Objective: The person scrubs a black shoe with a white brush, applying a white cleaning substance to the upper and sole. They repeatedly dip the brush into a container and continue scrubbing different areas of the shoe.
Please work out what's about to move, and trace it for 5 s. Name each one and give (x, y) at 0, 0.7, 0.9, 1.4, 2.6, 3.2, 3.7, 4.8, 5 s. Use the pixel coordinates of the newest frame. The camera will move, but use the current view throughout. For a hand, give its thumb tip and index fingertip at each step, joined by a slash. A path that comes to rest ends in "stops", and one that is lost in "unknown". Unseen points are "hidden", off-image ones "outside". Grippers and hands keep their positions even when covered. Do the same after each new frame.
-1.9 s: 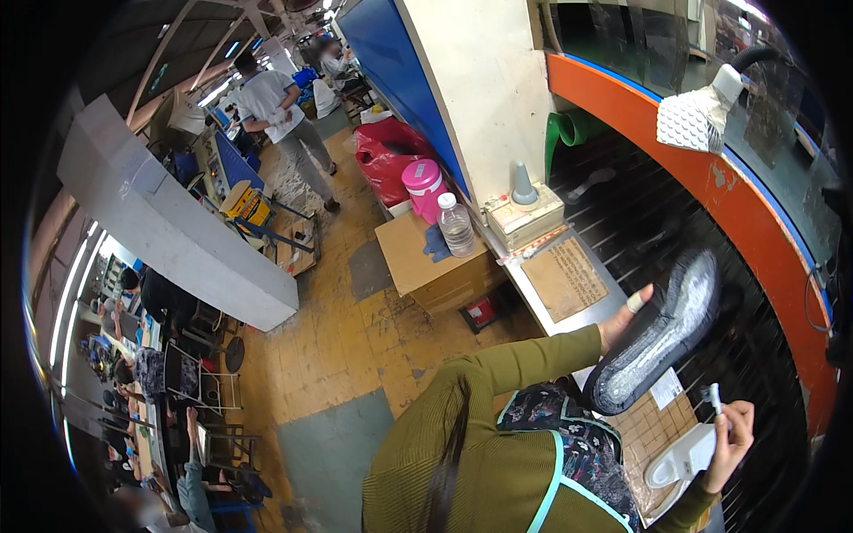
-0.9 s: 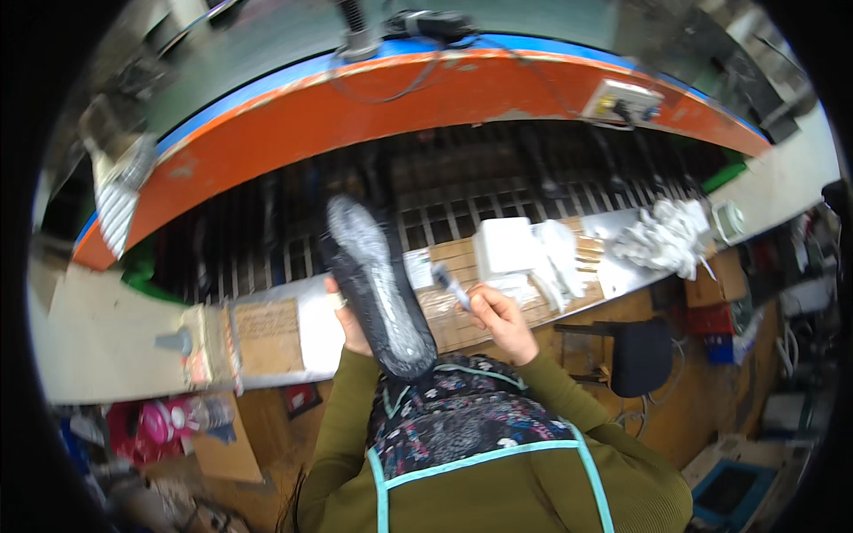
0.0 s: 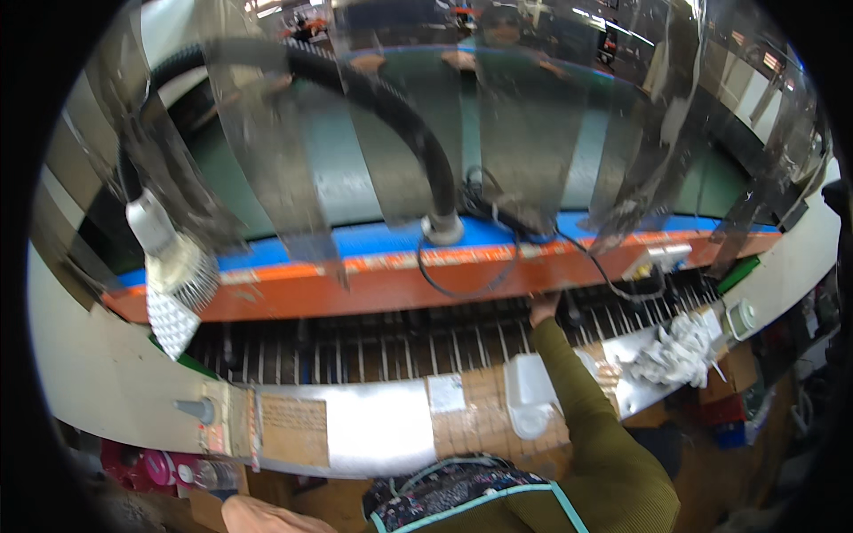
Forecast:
black shoe on teal last: hidden hidden hidden (549, 306) (362, 451) (386, 486) (496, 462) stops
small white brush: hidden hidden hidden hidden (544, 422) (549, 422) (588, 431) (549, 383) (550, 391)
left hand: outside outside outside (275, 497)/(327, 503) outside/(302, 427) (404, 498)/(362, 462) (497, 454)/(467, 450) (490, 451)/(496, 467) (492, 450)/(499, 463)
right hand: (526, 287)/(550, 271) (544, 314)/(555, 291) (551, 320)/(562, 297) (563, 296)/(574, 283) (555, 428)/(557, 426) (556, 427)/(550, 430) (597, 447)/(609, 439) (566, 390)/(572, 382) (566, 399)/(572, 389)

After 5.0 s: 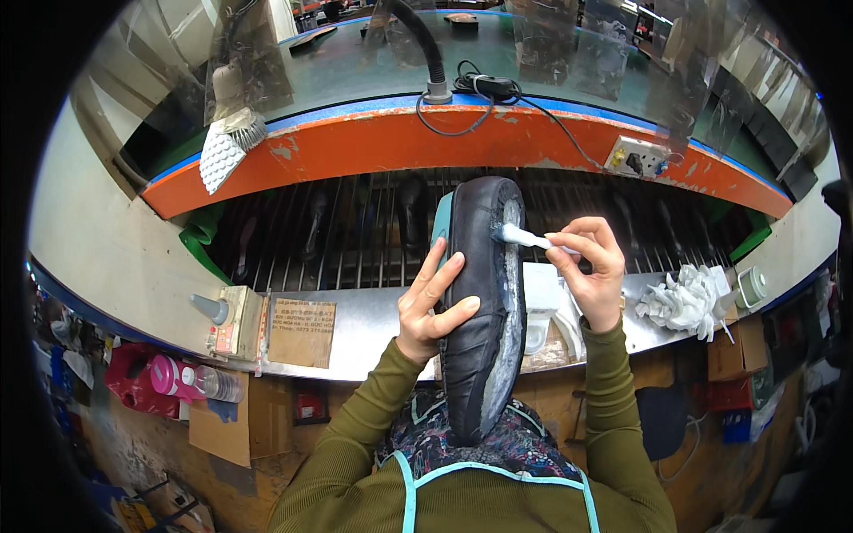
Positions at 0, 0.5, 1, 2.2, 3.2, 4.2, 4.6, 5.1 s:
black shoe on teal last: (481, 306) (486, 301) (481, 297) (447, 296) (462, 289) (439, 289) (441, 288) (460, 283)
small white brush: (529, 240) (531, 269) (526, 313) (502, 304) (513, 313) (495, 305) (499, 325) (530, 339)
left hand: (476, 304)/(477, 300) (483, 299)/(483, 292) (478, 294)/(474, 287) (453, 304)/(452, 299) (459, 281)/(450, 255) (438, 291)/(436, 263) (437, 283)/(433, 253) (455, 279)/(450, 240)
right hand: (547, 252)/(550, 237) (551, 280)/(555, 267) (551, 307)/(553, 294) (523, 317)/(527, 303) (531, 333)/(530, 323) (512, 323)/(515, 312) (517, 336)/(517, 325) (543, 348)/(543, 336)

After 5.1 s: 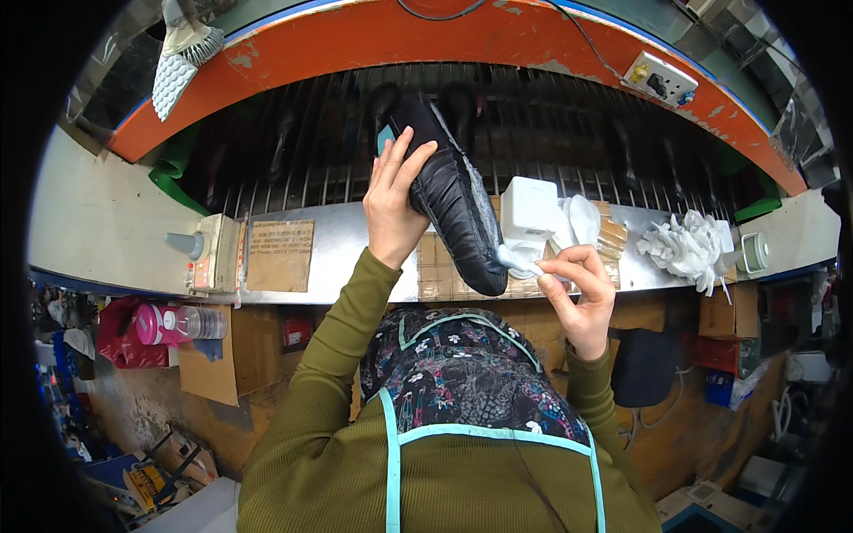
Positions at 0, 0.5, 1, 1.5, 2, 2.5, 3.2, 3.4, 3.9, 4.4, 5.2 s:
black shoe on teal last: (446, 193) (483, 208) (511, 222) (512, 247) (402, 209) (355, 231) (473, 209) (465, 211) (450, 205) (446, 196) (430, 214)
small white brush: (525, 264) (547, 242) (548, 206) (548, 248) (543, 271) (543, 276) (510, 213) (506, 188) (503, 106) (495, 143) (477, 207)
left hand: (440, 189)/(434, 143) (474, 214)/(468, 154) (511, 286)/(515, 218) (513, 314)/(530, 271) (321, 241)/(365, 141) (293, 211)/(388, 194) (463, 252)/(457, 176) (463, 267)/(448, 179) (453, 275)/(431, 177) (442, 252)/(431, 165) (402, 210)/(428, 172)
right hand: (540, 276)/(541, 261) (557, 254)/(560, 237) (557, 216)/(556, 200) (561, 240)/(558, 228) (551, 280)/(552, 280) (551, 281)/(548, 288) (531, 235)/(535, 219) (523, 210)/(527, 196) (521, 131)/(527, 116) (513, 157)/(518, 140) (500, 214)/(502, 196)

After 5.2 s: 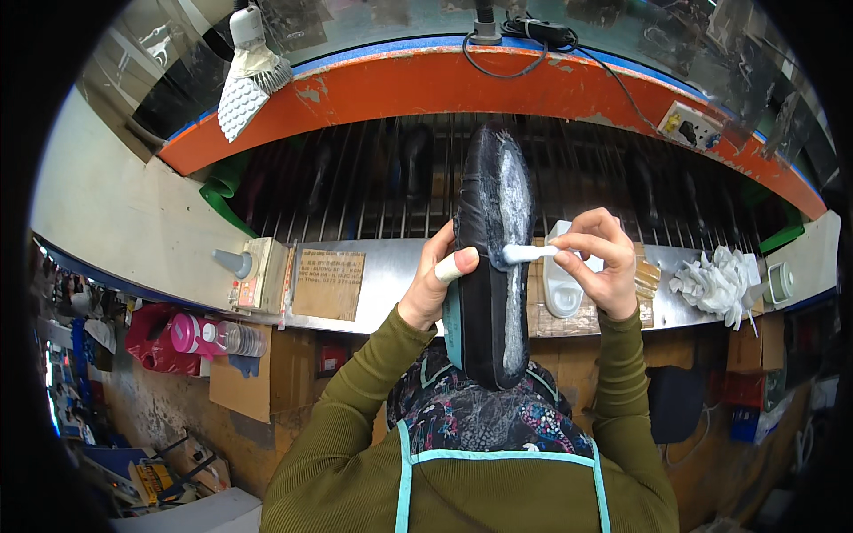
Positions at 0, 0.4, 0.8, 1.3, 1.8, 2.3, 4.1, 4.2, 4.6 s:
black shoe on teal last: (492, 257) (494, 272) (490, 276) (497, 276) (496, 274) (494, 271) (504, 279) (505, 281) (517, 298)
small white brush: (533, 252) (536, 203) (535, 236) (539, 225) (534, 296) (534, 259) (558, 311) (559, 310) (558, 297)
left hand: (472, 253)/(488, 218) (479, 266)/(495, 234) (476, 268)/(492, 236) (472, 253)/(498, 240) (480, 257)/(486, 237) (483, 261)/(486, 235) (493, 219)/(517, 236) (495, 221)/(520, 240) (532, 265)/(560, 275)
right hand: (552, 258)/(555, 242) (556, 222)/(558, 209) (551, 246)/(554, 233) (561, 245)/(563, 233) (549, 312)/(550, 303) (552, 278)/(559, 263) (570, 317)/(569, 302) (571, 317)/(570, 302) (570, 301)/(564, 287)

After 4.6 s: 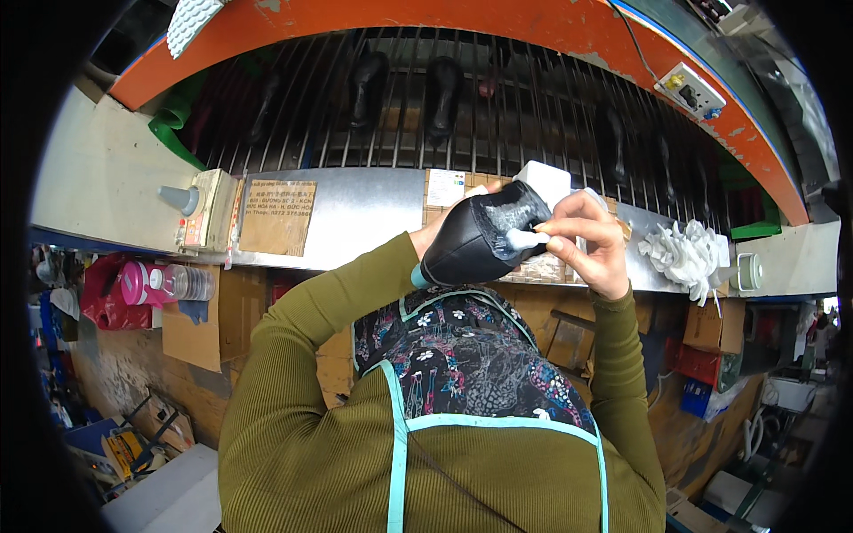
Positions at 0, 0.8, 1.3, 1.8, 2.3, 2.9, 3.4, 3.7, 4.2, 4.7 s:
black shoe on teal last: (482, 236) (495, 299) (413, 217) (417, 181) (487, 198) (480, 195) (475, 195) (472, 190) (478, 198) (416, 189)
small white brush: (530, 239) (508, 261) (550, 265) (537, 265) (550, 168) (519, 198) (512, 199) (534, 175) (516, 191) (549, 276)
left hand: (502, 200)/(532, 216) (498, 280)/(534, 329) (372, 166)/(438, 180) (354, 153)/(412, 149) (445, 163)/(493, 172) (432, 157)/(486, 165) (432, 150)/(486, 163) (430, 143)/(481, 156) (441, 148)/(487, 167) (365, 156)/(422, 157)
right hand: (543, 244)/(538, 228) (527, 253)/(518, 240) (558, 274)/(562, 274) (550, 271)/(546, 278) (578, 191)/(582, 183) (542, 220)/(554, 210) (540, 214)/(549, 201) (556, 203)/(568, 191) (535, 216)/(542, 206) (556, 287)/(560, 285)

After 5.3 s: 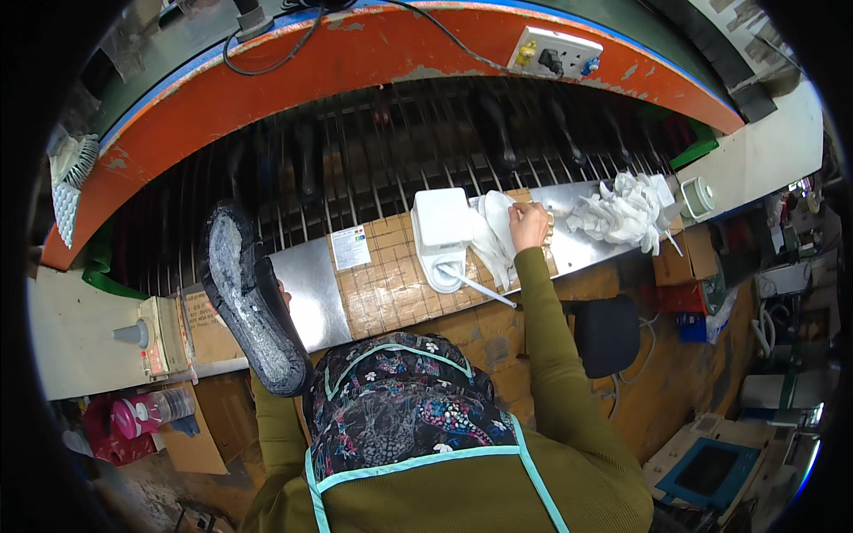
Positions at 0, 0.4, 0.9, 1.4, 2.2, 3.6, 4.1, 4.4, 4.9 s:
black shoe on teal last: (253, 300) (250, 288) (288, 266) (387, 243) (355, 266) (356, 283) (359, 277) (369, 274) (333, 271)
white sole-shaped fabric pad: (498, 220) (505, 224) (515, 271) (415, 338) (354, 263) (352, 262) (359, 261) (373, 266) (326, 245)
left hand: (211, 300)/(274, 274) (201, 301)/(264, 264) (230, 264)/(293, 232) (314, 241)/(398, 207) (284, 271)/(355, 211) (286, 268)/(361, 228) (291, 266)/(361, 225) (308, 272)/(371, 235) (280, 256)/(337, 234)
right hand: (510, 209)/(517, 206) (503, 206)/(510, 203) (526, 291)/(523, 285) (429, 293)/(423, 272) (347, 205)/(362, 189) (362, 344)/(368, 320) (369, 321)/(346, 265) (391, 236)/(390, 179) (471, 286)/(476, 279)

